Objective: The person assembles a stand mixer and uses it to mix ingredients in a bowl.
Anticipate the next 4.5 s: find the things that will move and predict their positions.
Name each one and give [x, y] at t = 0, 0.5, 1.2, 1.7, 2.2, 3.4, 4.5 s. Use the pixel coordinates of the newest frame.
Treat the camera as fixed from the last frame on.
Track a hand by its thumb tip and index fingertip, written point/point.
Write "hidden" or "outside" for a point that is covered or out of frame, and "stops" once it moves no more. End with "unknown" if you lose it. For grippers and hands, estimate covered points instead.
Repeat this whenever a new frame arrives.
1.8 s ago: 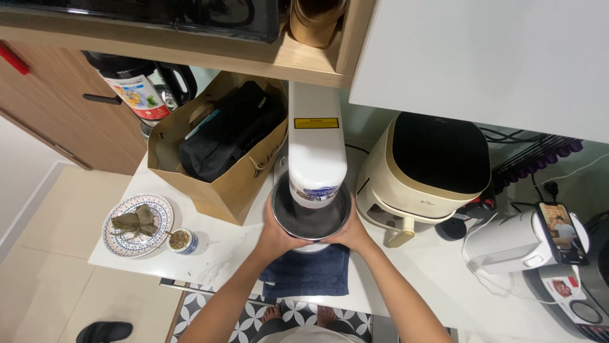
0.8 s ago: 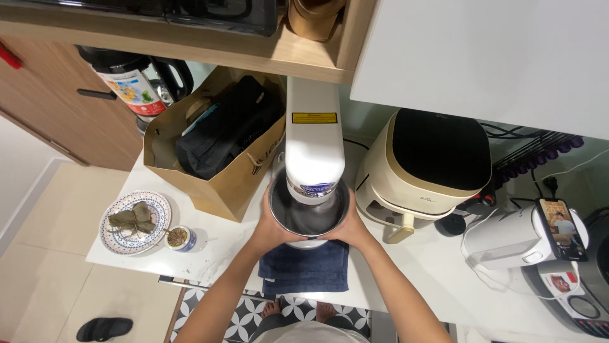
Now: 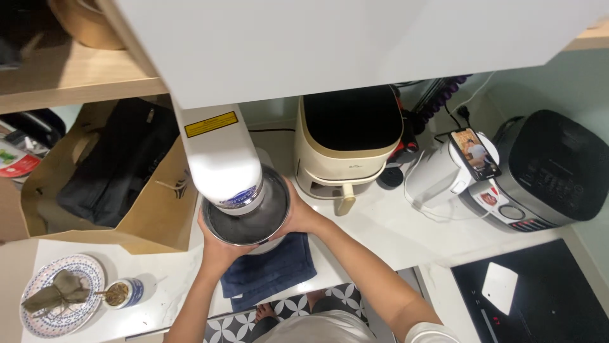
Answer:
dark metal mixing bowl: [245, 215] [249, 213] [249, 215] [251, 216] [251, 217] [251, 217] [252, 202]
left hand: [259, 243]/[205, 200] [259, 241]/[208, 199] [257, 246]/[201, 204] [260, 247]/[199, 205] [259, 250]/[201, 207] [256, 250]/[200, 205] [253, 230]/[199, 187]
right hand: [269, 241]/[276, 172] [268, 240]/[281, 170] [268, 242]/[274, 177] [272, 243]/[277, 178] [270, 245]/[274, 179] [271, 245]/[276, 180] [272, 229]/[278, 165]

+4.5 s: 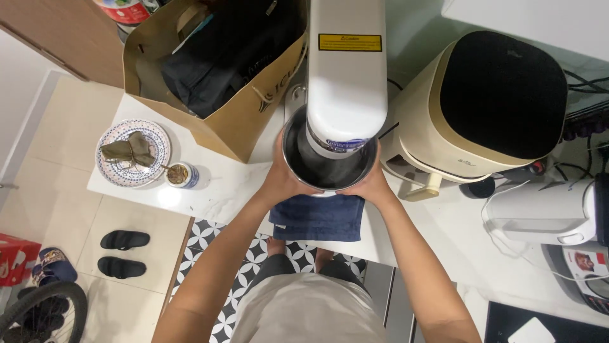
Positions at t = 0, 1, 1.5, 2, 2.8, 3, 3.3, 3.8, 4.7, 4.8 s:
dark metal mixing bowl: [330, 160] [326, 171] stops
left hand: [324, 190]/[286, 123] [324, 205]/[285, 139] [321, 208]/[284, 140] [324, 210]/[285, 143] [323, 211]/[283, 144] [322, 210]/[284, 144] [324, 211]/[284, 145] [324, 211]/[287, 144] stops
right hand: [336, 194]/[370, 132] [333, 205]/[364, 142] stops

